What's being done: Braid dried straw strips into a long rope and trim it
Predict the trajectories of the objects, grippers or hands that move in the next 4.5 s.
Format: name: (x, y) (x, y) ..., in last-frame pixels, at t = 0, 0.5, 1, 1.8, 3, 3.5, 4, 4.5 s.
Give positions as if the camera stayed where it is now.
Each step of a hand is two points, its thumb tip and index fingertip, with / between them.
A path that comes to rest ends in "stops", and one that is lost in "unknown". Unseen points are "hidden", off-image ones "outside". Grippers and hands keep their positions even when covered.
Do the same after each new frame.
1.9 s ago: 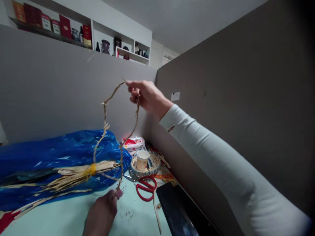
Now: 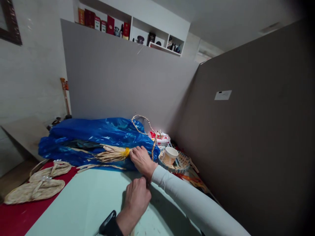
loose straw strip: hidden hidden hidden hidden (199, 165) (199, 165) (192, 161) (191, 158)
right hand: (134, 156)/(132, 156) (136, 155)/(135, 154) (140, 150)/(139, 148) (141, 148)/(142, 150) (203, 185)/(194, 183) (198, 182)/(198, 175) (187, 173)/(188, 166) (191, 161)/(193, 156)

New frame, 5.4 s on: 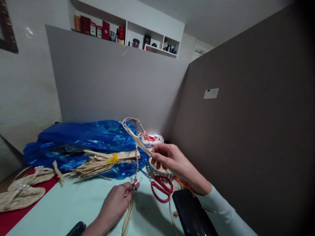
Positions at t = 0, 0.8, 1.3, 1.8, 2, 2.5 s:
straw bundle with yellow tie: (111, 160) (111, 160) (112, 159) (113, 153) (115, 152) (116, 156)
left hand: (134, 187)/(133, 196) (133, 188)/(138, 191) (132, 190)/(137, 190) (131, 191)/(137, 191) (131, 191)/(137, 191) (110, 153)/(108, 149)

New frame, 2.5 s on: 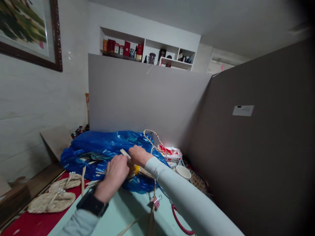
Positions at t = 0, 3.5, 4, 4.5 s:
straw bundle with yellow tie: (136, 170) hidden (128, 164) (128, 164)
husk bundle with black tie: hidden (115, 170) (108, 152) (117, 147)
left hand: (131, 166)/(128, 161) (134, 171)/(138, 167) (135, 156)/(136, 152) (127, 160)/(126, 155)

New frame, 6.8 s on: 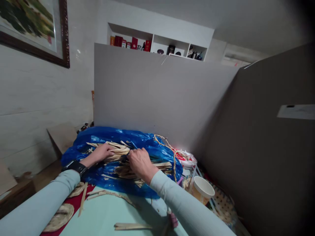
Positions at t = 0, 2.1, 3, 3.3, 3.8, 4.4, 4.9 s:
wide dried corn husk: hidden (118, 147) (137, 159) (152, 167) outside outside outside
left hand: (116, 152)/(116, 148) (118, 142)/(117, 138) unknown
right hand: (129, 158)/(130, 158) (128, 158)/(131, 155) (124, 156)/(127, 151) (149, 177)/(138, 175) outside outside outside

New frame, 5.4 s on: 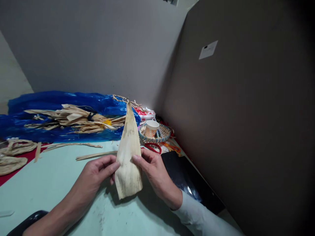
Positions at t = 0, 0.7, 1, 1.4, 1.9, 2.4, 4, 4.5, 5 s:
wide dried corn husk: (129, 156) (126, 157) (125, 151) (123, 152) (130, 158) (129, 160) (158, 149) (133, 167) (125, 179)
narrow corn husk strips: hidden hidden hidden hidden hidden hidden (93, 142) (96, 144) (104, 163)
left hand: (123, 161)/(120, 171) (119, 159)/(114, 169) (122, 161)/(115, 164) (120, 161)/(113, 162) (125, 169)/(124, 170) (126, 172)/(122, 177) (90, 146)/(85, 148) (105, 155)/(105, 152) (127, 170)/(124, 165)
right hand: (132, 157)/(131, 161) (130, 161)/(138, 161) (133, 159)/(139, 161) (131, 160)/(138, 162) (124, 169)/(121, 164) (121, 173)/(118, 169) (156, 142)/(160, 157) (130, 162)/(124, 155) (121, 178)/(119, 162)

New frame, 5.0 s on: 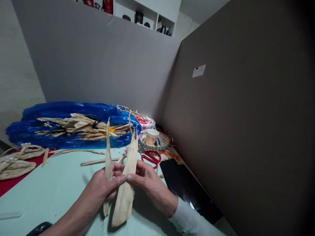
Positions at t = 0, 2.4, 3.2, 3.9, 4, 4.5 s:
wide dried corn husk: (127, 182) (143, 160) (125, 176) (123, 177) (125, 178) (126, 180)
narrow corn husk strips: (108, 167) (86, 150) (108, 171) (113, 172) (115, 172) (120, 169)
left hand: (130, 174)/(126, 170) (102, 149)/(104, 156) (129, 176)/(123, 176) (127, 180)/(123, 186) (128, 181)/(123, 188) (128, 181)/(128, 181)
right hand: (126, 178)/(123, 166) (144, 155)/(144, 154) (126, 174)/(128, 176) (119, 180)/(127, 178) (119, 181)/(127, 179) (124, 181)/(126, 183)

